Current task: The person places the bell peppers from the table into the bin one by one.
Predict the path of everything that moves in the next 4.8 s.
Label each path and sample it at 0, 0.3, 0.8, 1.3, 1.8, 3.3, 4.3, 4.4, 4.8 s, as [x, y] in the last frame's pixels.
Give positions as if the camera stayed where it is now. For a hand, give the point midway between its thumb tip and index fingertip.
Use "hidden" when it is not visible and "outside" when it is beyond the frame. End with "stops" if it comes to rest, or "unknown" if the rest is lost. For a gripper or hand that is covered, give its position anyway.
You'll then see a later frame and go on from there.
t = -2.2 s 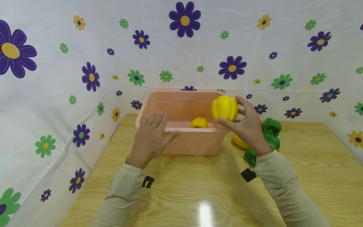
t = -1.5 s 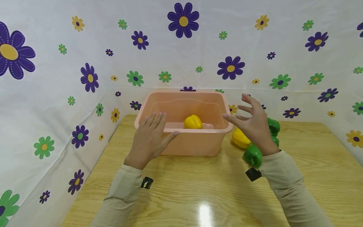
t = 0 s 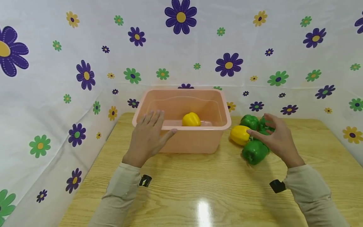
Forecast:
right hand: [246, 121] [247, 124] [247, 128] [247, 132] [246, 135] [245, 141] [242, 143] stops

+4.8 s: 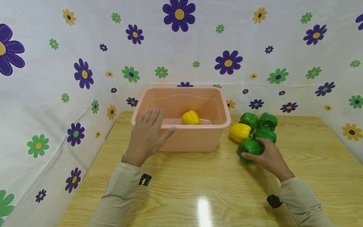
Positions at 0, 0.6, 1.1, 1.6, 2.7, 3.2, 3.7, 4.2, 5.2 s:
green bell pepper: [250, 150] [249, 151] [249, 151] [249, 150] [255, 149] [256, 142] [250, 128] [247, 117] [238, 104]
right hand: [239, 143] [239, 145] [238, 145] [238, 145] [243, 144] [244, 137] [238, 125] [236, 114] [228, 101]

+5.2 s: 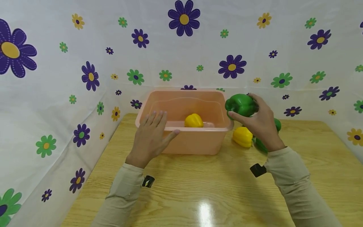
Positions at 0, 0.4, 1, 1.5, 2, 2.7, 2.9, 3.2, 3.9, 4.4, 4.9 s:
green bell pepper: [240, 106] [237, 106] [232, 105] [231, 105] [226, 106] [214, 125] stops
right hand: [231, 104] [228, 103] [222, 103] [220, 104] [220, 103] [226, 100] [228, 100] [233, 100] [237, 109] [235, 117] [233, 125]

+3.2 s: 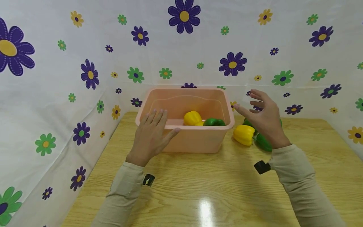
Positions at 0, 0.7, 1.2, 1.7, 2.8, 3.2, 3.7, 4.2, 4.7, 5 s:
right hand: [233, 99] [237, 107] [236, 115] [233, 123] [232, 130] [231, 130] stops

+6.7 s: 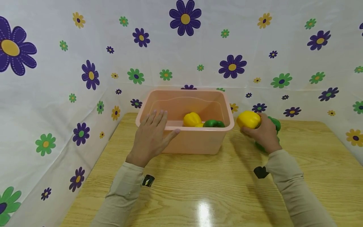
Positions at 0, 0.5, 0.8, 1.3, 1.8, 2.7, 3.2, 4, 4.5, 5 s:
yellow bell pepper: [248, 120] [252, 109] [252, 103] [245, 96] [235, 92] [228, 93] [208, 121] stops
right hand: [239, 120] [242, 109] [241, 103] [235, 98] [228, 94] [220, 94] [223, 94] [239, 93] [252, 100] [260, 110]

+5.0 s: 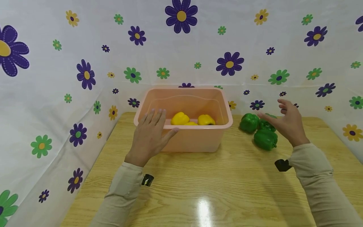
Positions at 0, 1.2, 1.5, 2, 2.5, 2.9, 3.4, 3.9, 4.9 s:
green bell pepper: [265, 139] [265, 139] [265, 139] [265, 138] [264, 138] [265, 137] [265, 138] [268, 135] [258, 113]
right hand: [257, 107] [258, 127] [257, 131] [255, 133] [255, 135] [255, 136] [255, 137] [257, 133] [248, 112]

